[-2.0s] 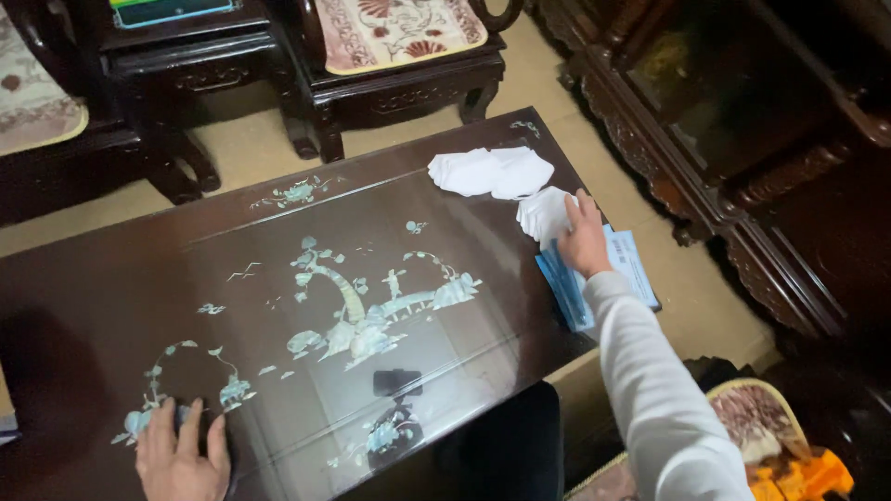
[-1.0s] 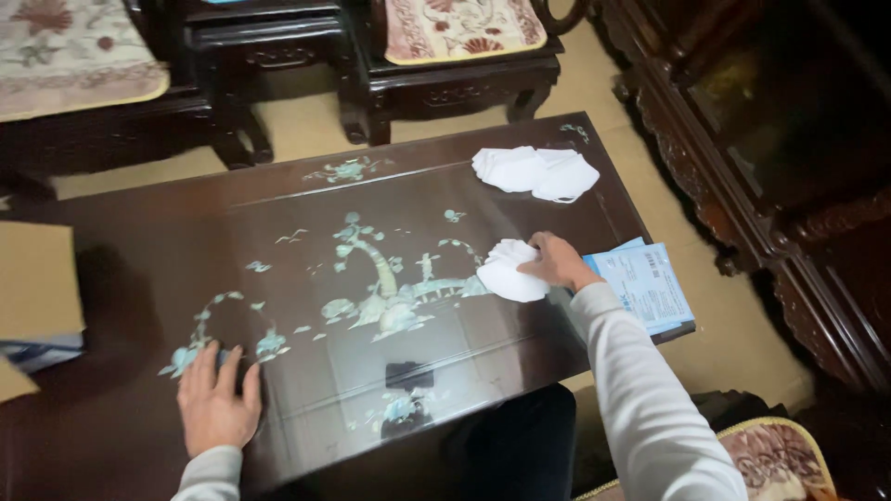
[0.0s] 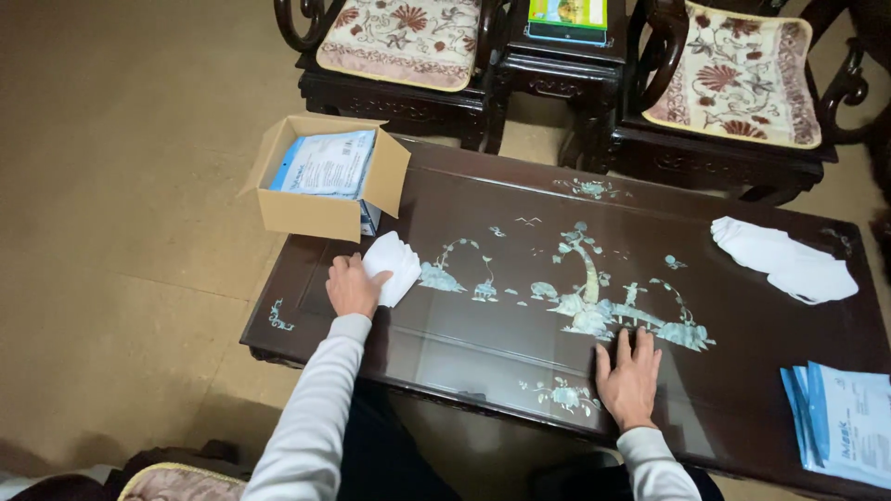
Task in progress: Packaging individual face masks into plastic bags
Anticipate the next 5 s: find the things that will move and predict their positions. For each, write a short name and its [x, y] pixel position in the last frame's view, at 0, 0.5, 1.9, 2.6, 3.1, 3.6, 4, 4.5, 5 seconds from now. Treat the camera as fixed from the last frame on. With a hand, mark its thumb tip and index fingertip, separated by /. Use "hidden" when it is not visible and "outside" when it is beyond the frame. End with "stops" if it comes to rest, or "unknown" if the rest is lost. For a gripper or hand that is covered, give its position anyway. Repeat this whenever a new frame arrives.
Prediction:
blue plastic mask bag: [855, 419] [855, 419] [855, 419] [855, 419] [867, 424] [726, 348] [681, 346] [600, 326] [563, 341]
white folded face mask: hidden [386, 261] [532, 338] [525, 327] [525, 328] [529, 331] [531, 330] [547, 345] [531, 342]
left hand: [389, 273]/[361, 262] [388, 273]/[365, 254] [517, 315]/[520, 309] [528, 320]/[521, 315] [528, 322]/[520, 317] [535, 322]/[524, 320] [537, 322]/[529, 319] [552, 339]/[547, 340] [529, 321]/[530, 328]
right hand: [600, 348]/[624, 330] [598, 349]/[624, 329] [546, 329]/[549, 319] [804, 410]/[842, 412] [819, 428]/[820, 429] [697, 359]/[701, 355] [634, 352]/[650, 342] [578, 350]/[580, 347] [554, 342]/[563, 334]

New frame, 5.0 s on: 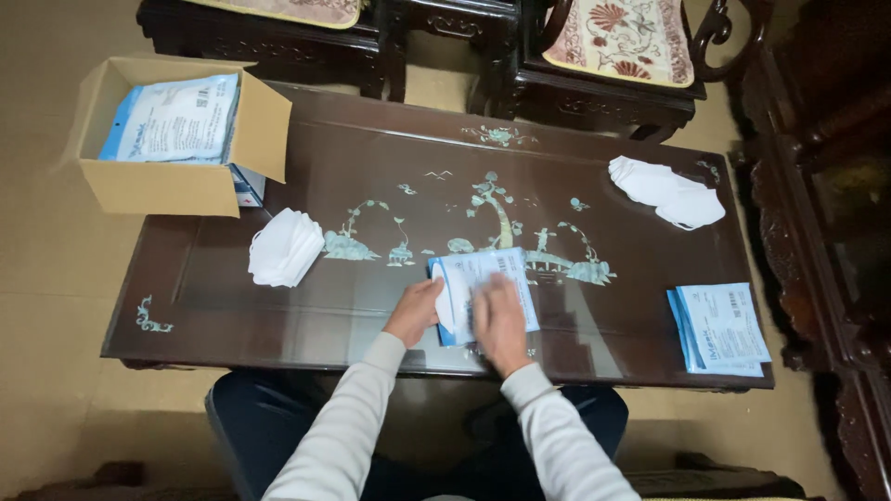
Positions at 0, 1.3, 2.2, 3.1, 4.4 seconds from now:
blue plastic mask bag: [483, 294] [479, 290] [577, 282] stops
white folded face mask: [452, 299] [461, 276] hidden hidden hidden
white folded face mask: hidden hidden hidden [389, 254] [447, 298]
left hand: [448, 278]/[450, 285] [466, 289]/[457, 295] [288, 248]/[276, 243] [374, 263]/[365, 256] [438, 287]/[437, 273]
right hand: [474, 296]/[482, 287] [472, 294]/[481, 269] [566, 281]/[574, 263] [525, 267]/[519, 260] [460, 284]/[460, 276]

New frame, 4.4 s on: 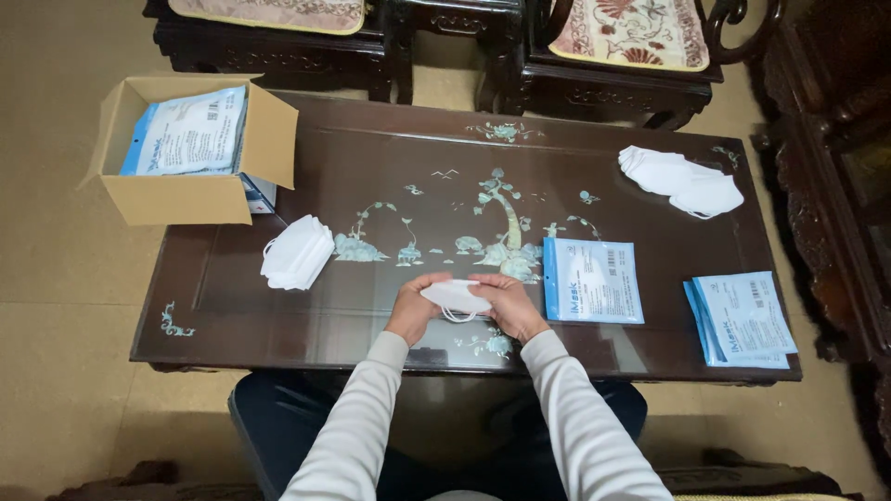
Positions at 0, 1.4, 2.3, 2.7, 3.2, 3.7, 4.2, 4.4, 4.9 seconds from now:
blue plastic mask bag: [593, 281] [534, 273] [498, 283] [498, 285] [497, 285] [498, 287] [583, 279] stops
white folded face mask: [457, 296] [482, 294] [475, 279] [479, 275] hidden hidden hidden hidden hidden
left hand: [447, 286]/[446, 272] [484, 288]/[480, 290] [490, 276]/[479, 279] [488, 288]/[476, 292] [484, 281]/[481, 285] [461, 280]/[448, 272] [434, 280]/[430, 271] [336, 250]/[336, 250] [291, 264]/[257, 246]
right hand: [469, 283]/[470, 275] [513, 287]/[516, 287] [495, 289]/[504, 258] [494, 290]/[501, 260] [491, 290]/[498, 261] [482, 292]/[494, 263] [568, 281]/[576, 259] stops

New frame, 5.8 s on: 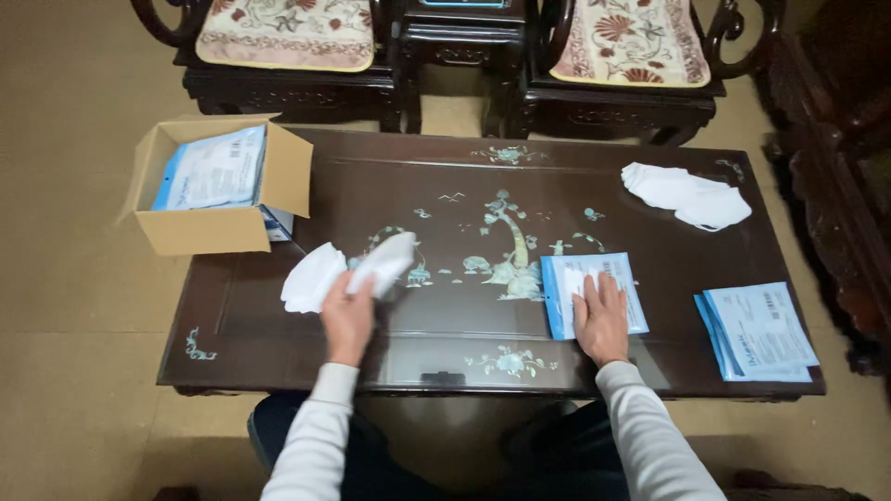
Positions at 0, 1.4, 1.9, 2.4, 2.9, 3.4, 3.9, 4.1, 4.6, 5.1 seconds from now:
blue plastic mask bag: [593, 295] [590, 295] [590, 295] [590, 295] [591, 295] [524, 297] [499, 307] stops
white folded face mask: [384, 263] [465, 280] [470, 304] [464, 298] [467, 302] [488, 311] [466, 310] [480, 300] hidden hidden
left hand: [374, 280]/[366, 279] [462, 299]/[461, 297] [446, 277]/[461, 282] [469, 292]/[464, 289] [468, 295]/[467, 292] [489, 311]/[484, 310] [450, 298]/[458, 305] [487, 296]/[479, 302] [490, 306]/[480, 310] [491, 302]/[478, 303]
right hand: [574, 297]/[587, 278] [479, 297]/[474, 297] [480, 293]/[485, 286] [535, 284]/[542, 275] [557, 303]/[567, 296] [507, 308]/[509, 310] [496, 304]/[508, 278] [498, 304]/[508, 276] [497, 308]/[504, 278] [495, 308]/[500, 279]

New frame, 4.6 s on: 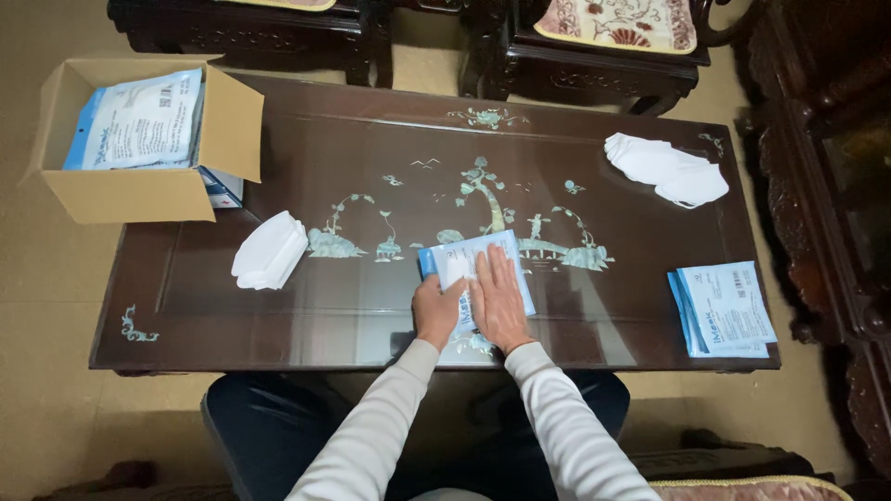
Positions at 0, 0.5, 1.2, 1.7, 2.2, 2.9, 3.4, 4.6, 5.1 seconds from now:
blue plastic mask bag: [476, 283] [474, 283] [525, 275] [563, 278] stops
white folded face mask: hidden hidden hidden [267, 248] [295, 230] [436, 265] [430, 250] [430, 276] [431, 275]
left hand: [464, 282]/[453, 285] [465, 279]/[451, 279] [410, 276]/[408, 270] [259, 265]/[237, 250] [289, 246]/[286, 241] [419, 269]/[420, 265] [429, 270]/[429, 271] [414, 262]/[424, 262] [430, 269]/[426, 266]
right hand: [472, 284]/[479, 253] [469, 284]/[475, 254] [518, 275]/[524, 250] [550, 275]/[562, 255] [547, 275]/[563, 255] [522, 268]/[533, 250] [442, 265]/[443, 269] [452, 267]/[455, 262] [523, 274]/[545, 261]

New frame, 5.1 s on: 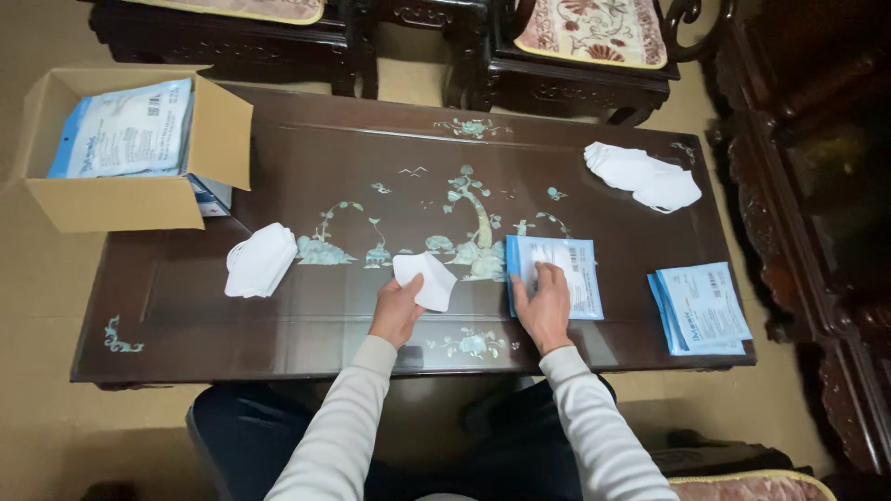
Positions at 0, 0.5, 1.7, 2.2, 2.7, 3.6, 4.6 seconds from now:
blue plastic mask bag: [554, 277] [532, 276] [459, 281] [457, 281] [458, 282] [557, 275] [555, 275]
white folded face mask: [426, 280] [439, 289] [442, 271] hidden hidden hidden hidden
left hand: [425, 273]/[420, 271] [439, 278]/[435, 276] [459, 275]/[446, 278] [444, 278]/[437, 277] [444, 280]/[436, 289] [397, 277]/[394, 270] [255, 267]/[247, 262]
right hand: [515, 277]/[536, 264] [510, 283]/[513, 282] [455, 283]/[466, 253] [453, 286]/[462, 255] [448, 286]/[457, 258] [547, 273]/[555, 254] [543, 270]/[553, 254]

